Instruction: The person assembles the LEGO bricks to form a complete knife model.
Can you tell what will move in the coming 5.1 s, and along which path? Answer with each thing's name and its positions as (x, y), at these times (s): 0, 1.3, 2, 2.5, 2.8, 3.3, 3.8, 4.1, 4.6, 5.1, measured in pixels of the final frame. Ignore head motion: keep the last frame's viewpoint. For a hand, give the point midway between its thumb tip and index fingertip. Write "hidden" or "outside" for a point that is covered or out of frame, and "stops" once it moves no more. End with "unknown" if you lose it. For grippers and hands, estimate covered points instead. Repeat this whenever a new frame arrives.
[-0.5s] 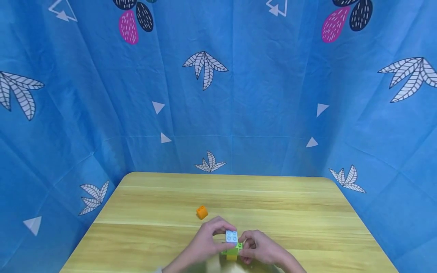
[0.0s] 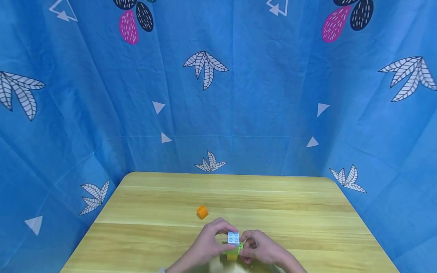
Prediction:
orange curved brick: (202, 212) (202, 212) (202, 212) (202, 212) (202, 212) (202, 212) (204, 213) (204, 218) (207, 218) (216, 224)
left hand: (239, 239) (239, 240) (238, 241) (238, 240) (238, 240) (216, 210) (208, 211) (208, 218) (211, 217) (220, 222)

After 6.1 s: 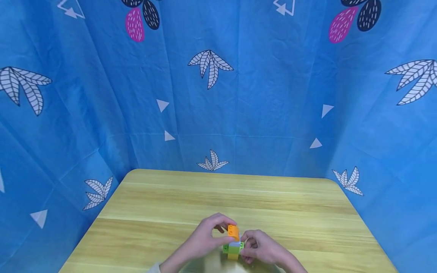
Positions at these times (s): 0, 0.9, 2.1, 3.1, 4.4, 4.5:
left hand: (238, 231) (239, 232) (238, 233) (239, 233) (232, 247) (232, 247)

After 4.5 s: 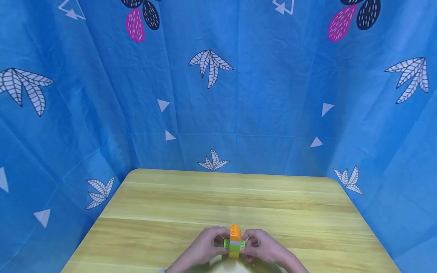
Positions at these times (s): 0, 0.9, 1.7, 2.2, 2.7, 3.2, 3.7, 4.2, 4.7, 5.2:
light blue square brick: (235, 243) (235, 241) (234, 228) (235, 220) (235, 216) (234, 214) (235, 211) (235, 207) stops
orange curved brick: (235, 233) (235, 231) (235, 217) (235, 211) (234, 207) (234, 205) (235, 204) (235, 200) stops
green and yellow brick assembly: (234, 249) (234, 249) (233, 241) (234, 237) (234, 235) (234, 233) (234, 229) (234, 225) stops
left hand: (232, 246) (232, 244) (232, 233) (232, 227) (232, 226) (232, 221) (233, 220) (234, 217) stops
right hand: (242, 247) (241, 246) (240, 236) (239, 231) (239, 224) (239, 222) (239, 220) (239, 217) stops

